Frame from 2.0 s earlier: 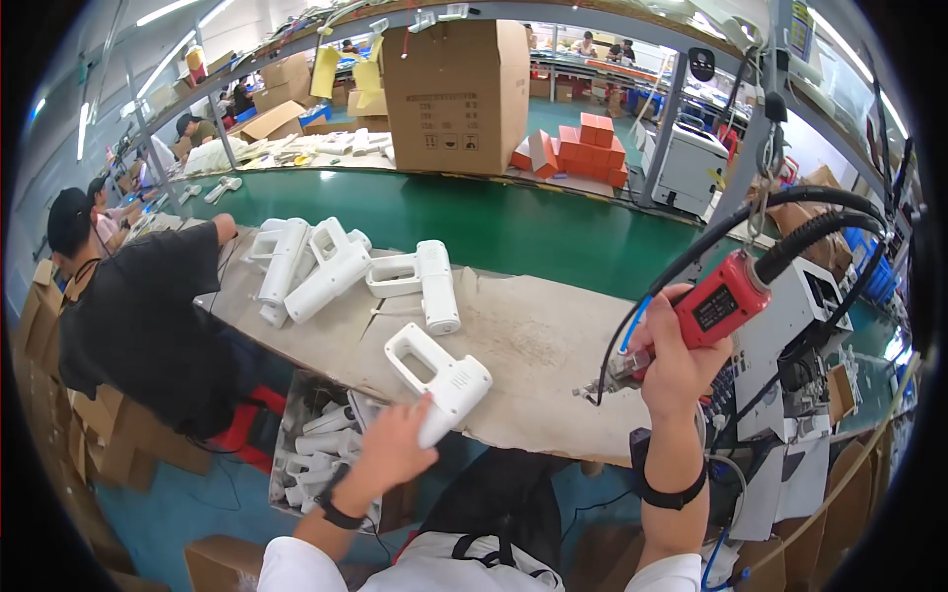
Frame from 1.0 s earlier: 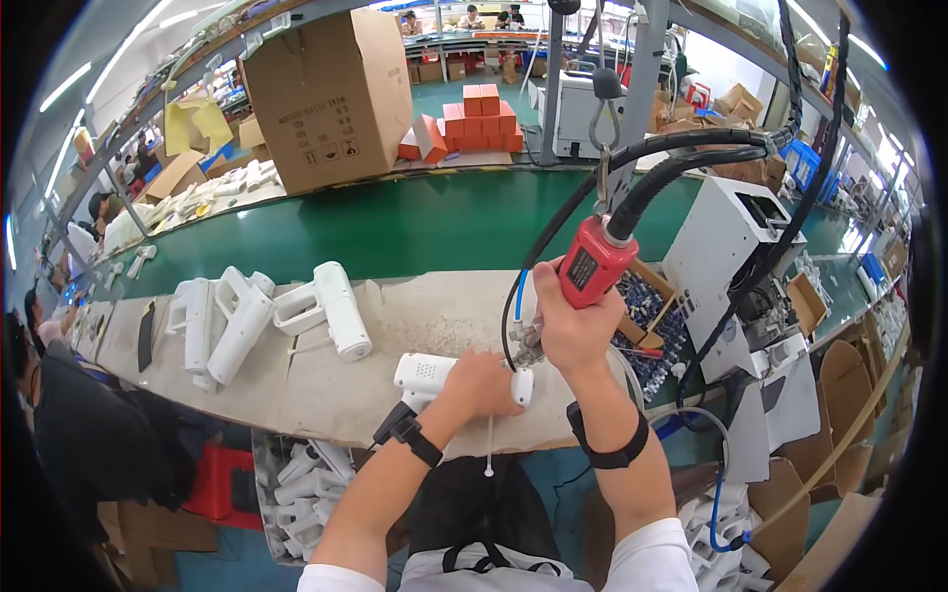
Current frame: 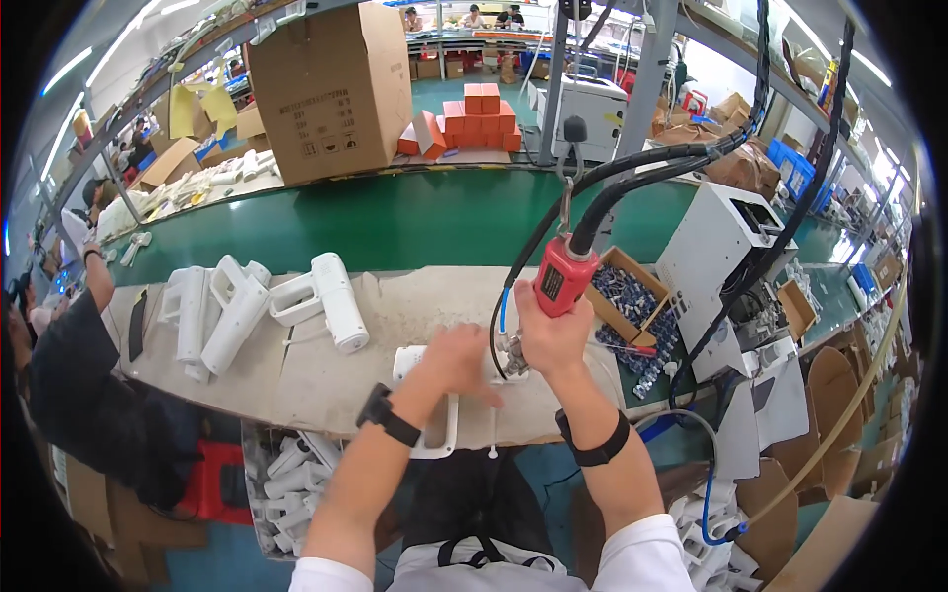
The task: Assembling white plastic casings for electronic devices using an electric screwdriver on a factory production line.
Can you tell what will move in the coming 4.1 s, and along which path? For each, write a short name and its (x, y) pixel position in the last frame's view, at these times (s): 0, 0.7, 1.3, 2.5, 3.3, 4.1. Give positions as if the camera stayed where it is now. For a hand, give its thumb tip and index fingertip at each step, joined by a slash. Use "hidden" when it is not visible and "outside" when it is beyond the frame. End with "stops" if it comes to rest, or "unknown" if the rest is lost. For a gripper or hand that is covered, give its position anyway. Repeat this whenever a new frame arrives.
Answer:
red electric screwdriver: (560, 281) (522, 231) (555, 242) (478, 241) (468, 263) (481, 271)
white plastic casing: (441, 373) (480, 378) (480, 373) (495, 374) stops
left hand: (494, 393)/(489, 346) (486, 407)/(460, 358) (495, 391)/(472, 347) (482, 395)/(452, 357) (486, 393)/(447, 346) (487, 394)/(449, 344)
right hand: (521, 282)/(527, 294) (475, 235)/(479, 248) (496, 245)/(504, 250) (440, 243)/(446, 255) (427, 267)/(435, 278) (441, 275)/(450, 289)

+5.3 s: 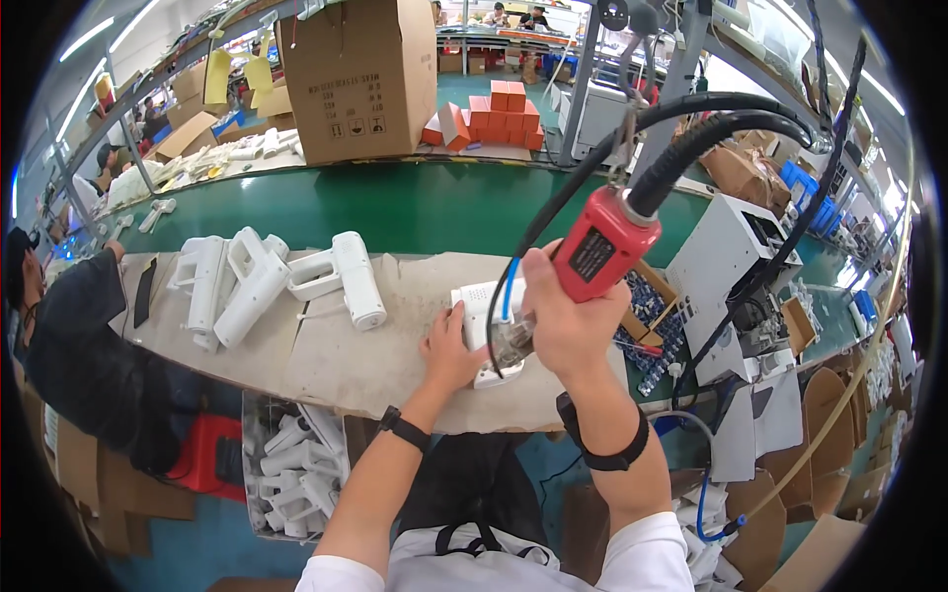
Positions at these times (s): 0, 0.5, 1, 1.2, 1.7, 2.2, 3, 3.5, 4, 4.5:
red electric screwdriver: (595, 253) (504, 281) (564, 172) (513, 166) (545, 209) (634, 250) (622, 269) (634, 277) (673, 286) (664, 269)
white plastic casing: (489, 318) (490, 322) (468, 403) (511, 510) (696, 570) hidden hidden hidden hidden hidden
white plastic casing: (204, 281) (204, 281) (204, 281) (204, 281) (204, 281) (204, 281) (205, 277) (285, 347) (452, 373) (446, 369)
left hand: (489, 352)/(460, 306) (478, 347)/(460, 312) (375, 417)/(366, 358) (455, 517)/(480, 468) (552, 501)/(567, 486) (295, 345)/(275, 308) (214, 317)/(190, 300) (313, 435)/(281, 411) (497, 455)/(496, 401) (505, 397)/(499, 369)
right hand: (531, 257)/(534, 265) (462, 286)/(467, 288) (550, 196)/(563, 178) (508, 211)/(528, 203) (532, 247)/(550, 237) (573, 245)/(579, 241) (571, 267)/(577, 258) (581, 274)/(585, 268) (615, 275)/(617, 269) (620, 260)/(623, 258)

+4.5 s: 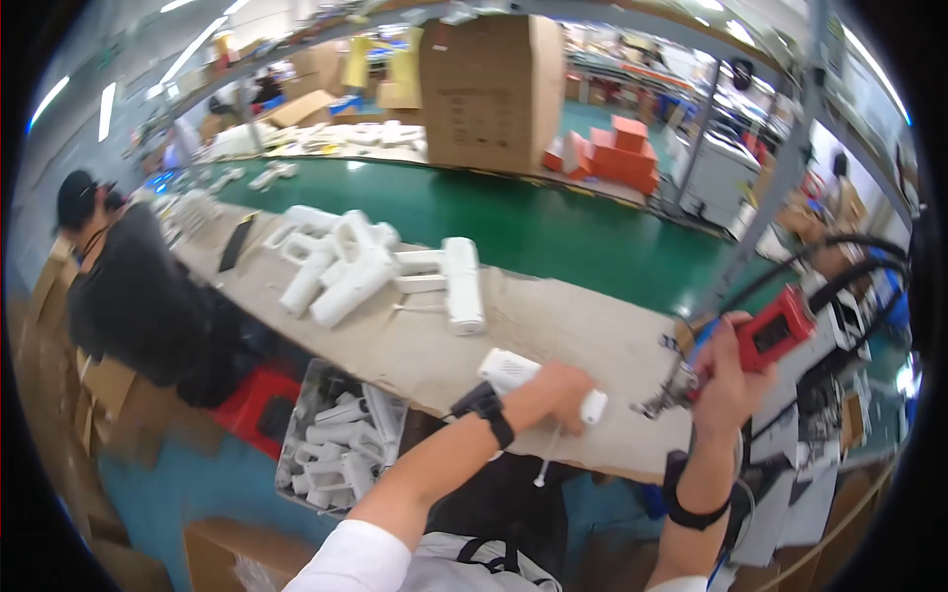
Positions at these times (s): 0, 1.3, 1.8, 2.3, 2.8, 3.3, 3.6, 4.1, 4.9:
red electric screwdriver: (763, 337) (716, 315) (668, 322) (675, 270) (639, 281) (655, 301) (684, 308) (652, 259) (665, 263)
white plastic casing: (533, 388) (533, 380) (537, 383) (573, 394) (577, 392) (576, 380) (576, 384) stops
left hand: (579, 429)/(581, 401) (590, 407)/(588, 375) (549, 398)/(554, 348) (565, 423)/(552, 371) (569, 419)/(553, 373) (580, 406)/(570, 361) (568, 406)/(552, 360) (569, 405)/(547, 356) (567, 397)/(540, 353)
right hand: (727, 321)/(730, 319) (673, 301)/(676, 306) (636, 312)/(639, 320) (633, 259)/(633, 271) (604, 270)/(608, 280) (620, 295)/(622, 303) (646, 298)/(651, 299) (609, 251)/(613, 257) (608, 251)/(613, 261)

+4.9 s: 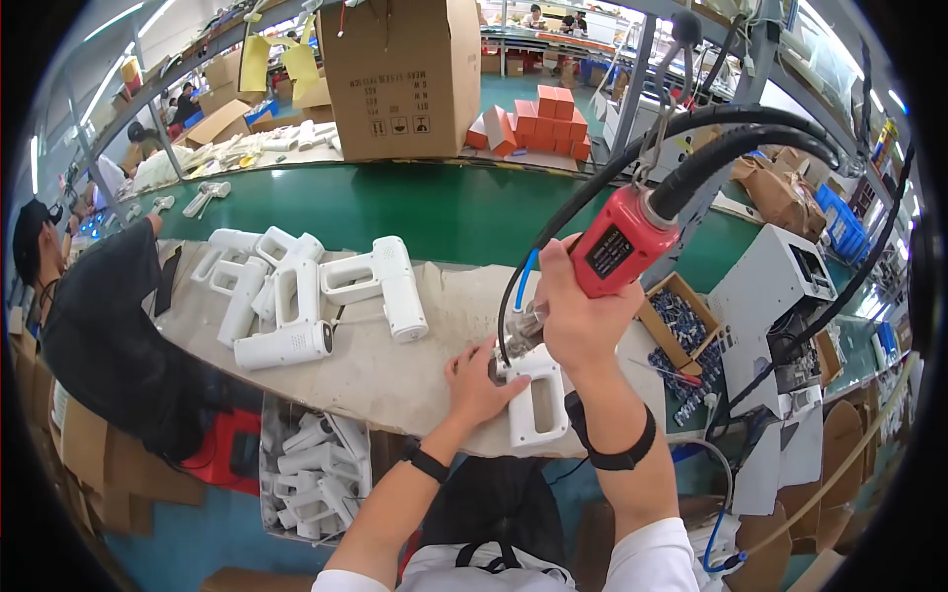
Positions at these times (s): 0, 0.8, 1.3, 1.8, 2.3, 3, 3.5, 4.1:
red electric screwdriver: (615, 249) (607, 258) (556, 281) (662, 288) (617, 295) (555, 308) (632, 210) (569, 236)
white plastic casing: (538, 377) (539, 377) (543, 377) (528, 330) (524, 331) (516, 331) (476, 392) outside
left hand: (526, 389)/(489, 348) (530, 397)/(494, 344) (534, 403)/(497, 349) (520, 364)/(487, 316) (519, 364)/(485, 318) (509, 368)/(492, 322) (411, 425)/(383, 364) (633, 547)/(651, 511)
right hand: (547, 244)/(554, 254) (545, 254)/(550, 267) (518, 281)/(525, 292) (610, 285)/(614, 291) (577, 291)/(581, 299) (514, 313)/(521, 319) (617, 230)/(637, 210) (557, 287)/(579, 273)

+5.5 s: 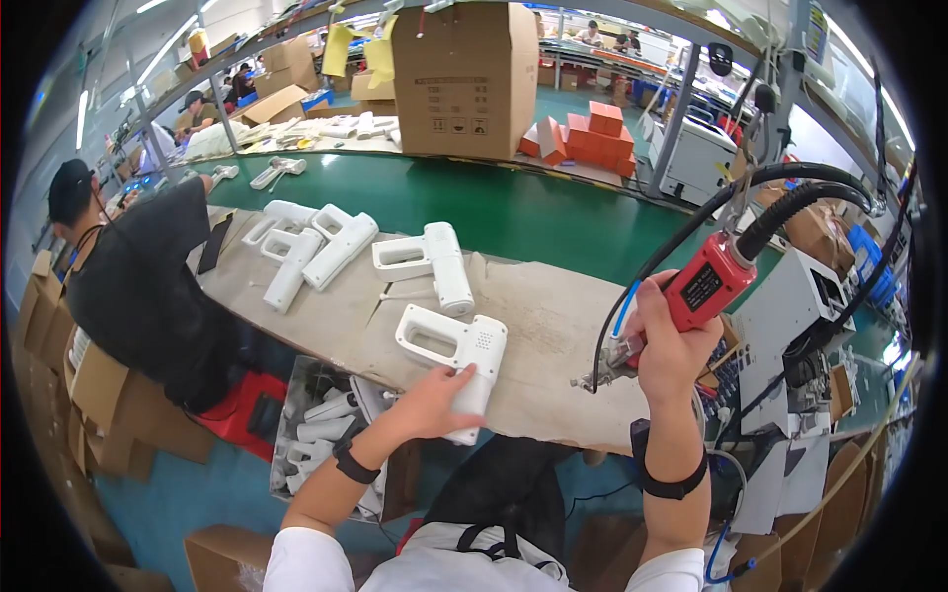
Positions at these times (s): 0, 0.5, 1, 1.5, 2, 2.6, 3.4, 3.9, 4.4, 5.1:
red electric screwdriver: (701, 289) (723, 297) (691, 279) (634, 268) (675, 273) (668, 269) (596, 242) (642, 260) (664, 243) (572, 233)
white plastic casing: (467, 363) (479, 361) (502, 366) (503, 364) (506, 358) (507, 359) (556, 369) (557, 365) (559, 362) (567, 365)
left hand: (478, 424)/(471, 364) (465, 401)/(519, 388) (554, 402)/(550, 357) (562, 393)/(541, 371) (568, 377)/(552, 349) (497, 388)/(494, 337) (551, 395)/(525, 360) (557, 384)/(543, 339) (544, 379)/(521, 334) (550, 382)/(525, 337)
right hand: (649, 281)/(651, 282) (674, 292)/(676, 293) (647, 269)/(649, 273) (602, 262)/(605, 274) (627, 261)/(632, 269) (623, 260)/(626, 268) (567, 239)/(575, 250) (600, 254)/(601, 267) (607, 234)/(610, 244) (541, 230)/(548, 243)

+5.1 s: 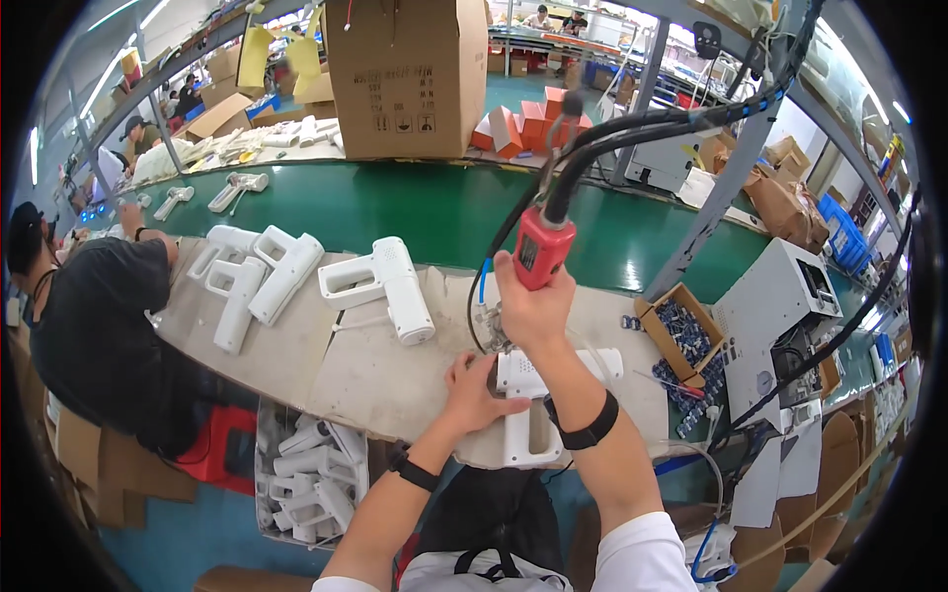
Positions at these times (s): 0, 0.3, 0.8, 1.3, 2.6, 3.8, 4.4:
red electric screwdriver: (539, 252) (610, 253) (529, 277) (648, 261) (656, 303) (648, 281) (591, 228)
white plastic casing: (542, 385) (539, 380) (539, 380) hidden (529, 337) (507, 339) outside
right hand: (502, 251)/(513, 265) (546, 251)/(551, 262) (492, 280)/(501, 293) (585, 254)/(589, 264) (609, 297)/(609, 305) (575, 286)/(579, 291) (577, 278)/(598, 263)

